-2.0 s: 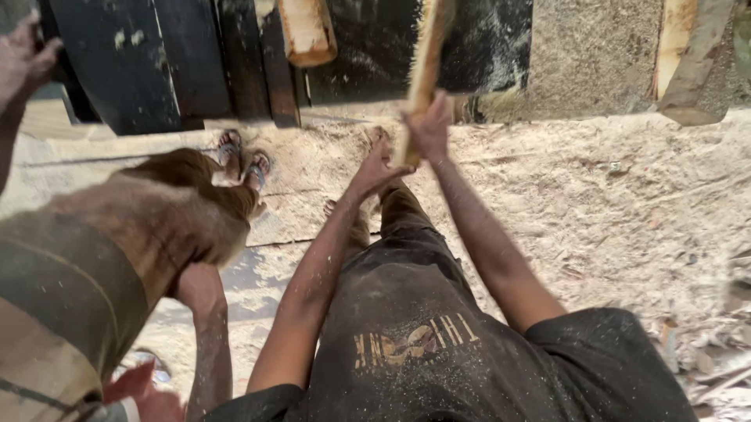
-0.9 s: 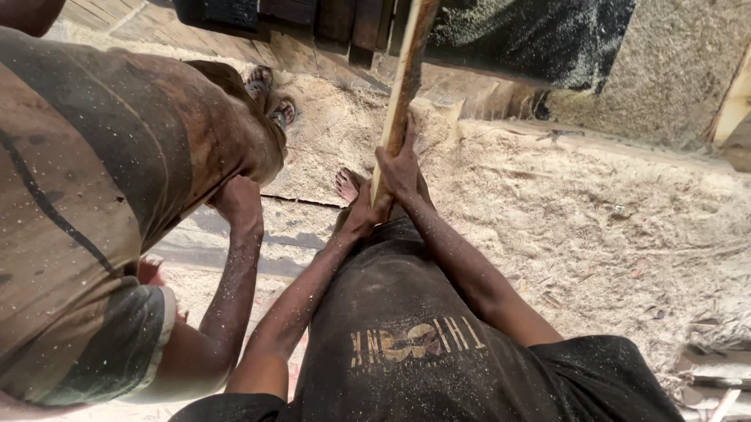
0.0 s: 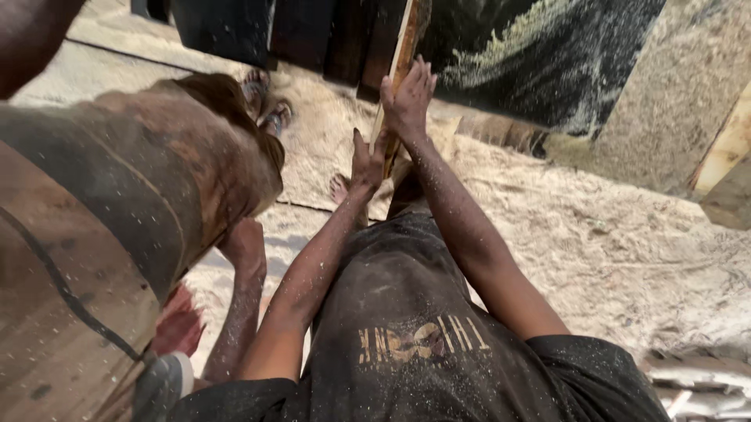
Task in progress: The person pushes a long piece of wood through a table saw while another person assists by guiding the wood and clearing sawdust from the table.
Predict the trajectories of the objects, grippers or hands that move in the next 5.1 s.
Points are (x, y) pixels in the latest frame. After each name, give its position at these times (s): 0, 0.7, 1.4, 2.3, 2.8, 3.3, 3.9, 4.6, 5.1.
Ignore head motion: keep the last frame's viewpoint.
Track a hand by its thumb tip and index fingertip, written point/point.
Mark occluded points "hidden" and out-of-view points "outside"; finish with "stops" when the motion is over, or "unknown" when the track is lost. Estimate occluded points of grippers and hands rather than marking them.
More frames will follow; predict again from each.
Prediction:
narrow bark-edged wood plank: (401, 64) (402, 41) (415, 37) outside outside outside hidden hidden hidden
curved orange-edged wood strip: hidden hidden (570, 23) (570, 23) (564, 23) (547, 71) (484, 140) (384, 67) (389, 42)
left hand: (384, 135)/(355, 129) (399, 135)/(375, 114) (386, 130)/(387, 114) (393, 49)/(383, 28) (399, 29)/(387, 3) (477, 161)/(470, 143) (436, 223)/(427, 188) (365, 137)/(366, 132) (372, 97)/(358, 106)
right hand: (387, 80)/(417, 62) (372, 84)/(422, 56) (386, 94)/(430, 78) (401, 15)/(443, 0) (538, 51)/(592, 25) (480, 169)/(522, 150) (438, 175)/(460, 159) (365, 81)/(403, 64) (376, 35)/(412, 32)

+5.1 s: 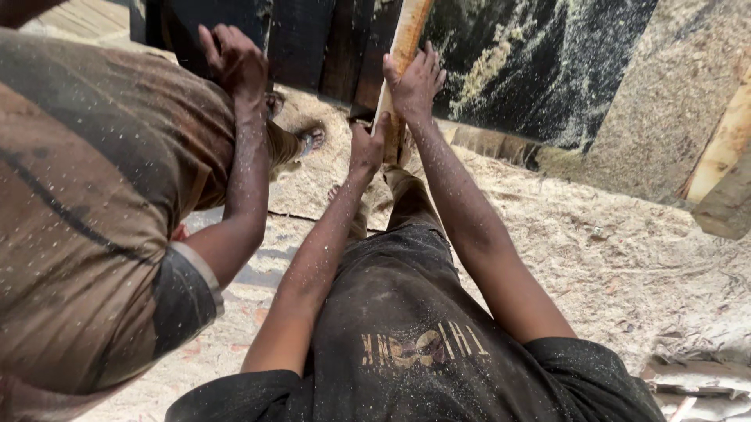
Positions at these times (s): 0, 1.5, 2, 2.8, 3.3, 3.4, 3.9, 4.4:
curved orange-edged wood strip: (400, 64) (413, 39) (426, 1) outside stops
left hand: (385, 116)/(370, 123) (395, 119)/(390, 92) (412, 64)/(408, 49) (365, 234)/(358, 218) (409, 201)/(402, 190) (420, 197)/(415, 182) (508, 172)/(515, 158) (508, 169)/(511, 155)
right hand: (387, 58)/(420, 54) (433, 76)/(422, 69) (447, 24)/(443, 24) (662, 183)/(682, 181) unknown

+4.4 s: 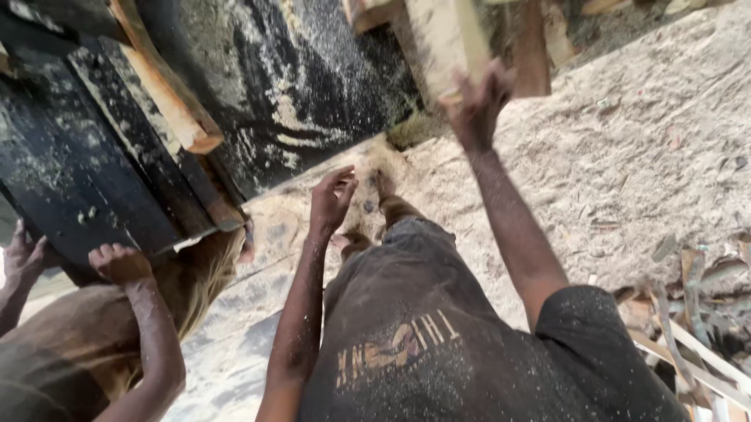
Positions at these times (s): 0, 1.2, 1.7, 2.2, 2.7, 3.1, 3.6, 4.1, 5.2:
wide reddish-edged wood plank: (371, 12) (371, 48) (368, 120) (346, 169) (287, 205) (268, 194) (262, 187) (257, 182) (255, 161)
left hand: (356, 183)/(351, 168) (392, 59)/(341, 70) (393, 201)/(363, 189) (358, 238)/(345, 223) (312, 254)/(300, 240) (288, 248)/(284, 235) (270, 223)/(269, 213) (266, 219)/(264, 208) (281, 213)/(262, 200)
right hand: (444, 92)/(457, 68) (487, 217)/(487, 206) (423, 184)/(407, 175) (362, 219)/(358, 194) (306, 246)/(322, 204) (284, 230)/(300, 184) (273, 204)/(290, 160) (268, 197)/(285, 152) (278, 148)/(277, 129)

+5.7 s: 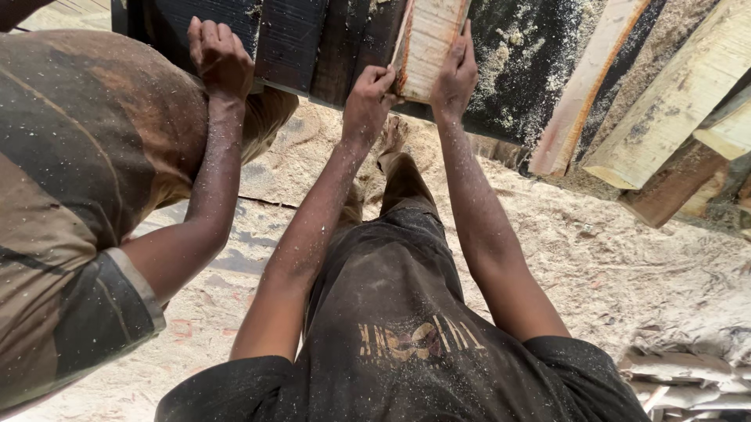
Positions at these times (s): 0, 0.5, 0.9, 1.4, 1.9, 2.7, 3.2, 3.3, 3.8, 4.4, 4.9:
curved orange-edged wood strip: (587, 84) (587, 84) (587, 84) (587, 84) (587, 84) (485, 226) (384, 231) (366, 212) (366, 145) (373, 155) (388, 167)
wide reddish-edged wood plank: (429, 47) (438, 20) (444, 2) outside outside hidden hidden hidden hidden (582, 147) (582, 147)
left hand: (398, 94)/(395, 67) (405, 65)/(404, 34) (408, 104)/(413, 97) (368, 217)/(374, 194) (360, 240)/(364, 221) (432, 236)/(410, 181) (362, 243)/(357, 218) (354, 219)/(353, 197) (359, 163)/(335, 151) (368, 169)/(346, 144) (357, 172)/(353, 157)
right hand: (460, 44)/(470, 26) (472, 6)/outside outside outside outside (425, 185)/(460, 173) (359, 192)/(386, 173) (353, 161)/(374, 146) (367, 91)/(383, 85) (345, 123)/(387, 103) (353, 141)/(377, 130)

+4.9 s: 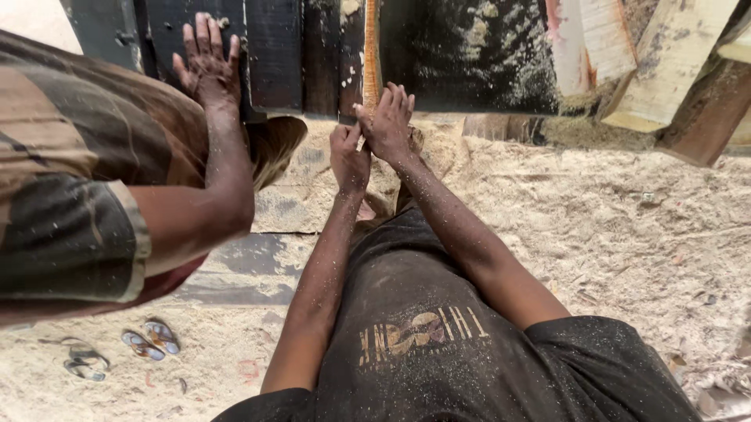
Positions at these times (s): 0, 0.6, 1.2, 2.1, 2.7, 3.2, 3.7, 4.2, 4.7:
curved orange-edged wood strip: (371, 56) outside outside hidden hidden hidden hidden hidden hidden
wide reddish-edged wood plank: (590, 41) (590, 41) (590, 41) (444, 109) (342, 90) (339, 42) (336, 42) (356, 56) (374, 8)
left hand: (371, 134)/(364, 119) (378, 47)/(371, 44) (377, 9)/(361, 3) (420, 191)/(394, 152) (334, 141)/(327, 142) (340, 99)/(314, 119) (348, 121)/(326, 97) (354, 141)/(342, 120) (363, 101)/(351, 75)
right hand: (361, 103)/(384, 92) (371, 26)/(393, 25) (493, 114)/(496, 104) (396, 166)/(462, 124) (329, 121)/(385, 78) (326, 74)/(391, 38) (360, 71)/(386, 42) (404, 89)/(396, 76) (418, 46)/(411, 39)

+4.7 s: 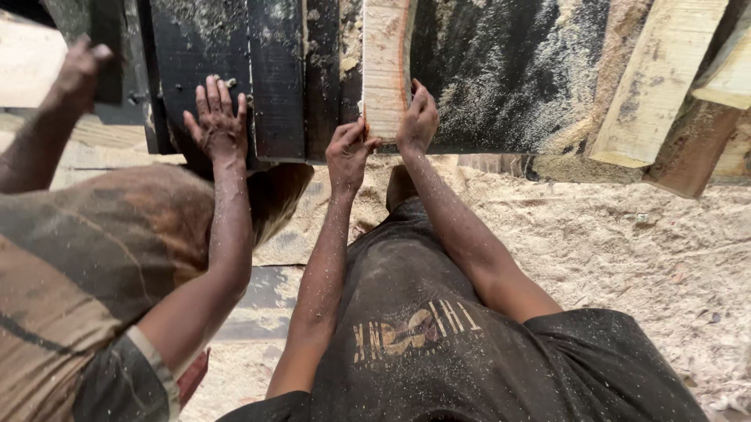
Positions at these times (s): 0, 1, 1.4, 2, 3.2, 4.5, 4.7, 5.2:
wide reddish-edged wood plank: (386, 68) (431, 65) stops
pale yellow plank with greenish bark edge: (655, 82) (637, 122) (576, 160) (540, 153) (459, 208) (396, 209) (398, 201) (391, 174)
left hand: (376, 140)/(364, 117) (381, 223)/(379, 216) (458, 207)/(454, 202) (455, 168)/(456, 170) (419, 270)/(406, 246) (382, 239)/(373, 221) (387, 237)/(375, 218) (383, 222)/(359, 214)
right hand: (424, 88)/(417, 80) (583, 129)/(653, 113) (484, 203)/(542, 199) (523, 193)/(535, 187) (440, 259)/(445, 235) (409, 225)/(419, 197) (413, 222)/(425, 196) (408, 203)/(424, 182)

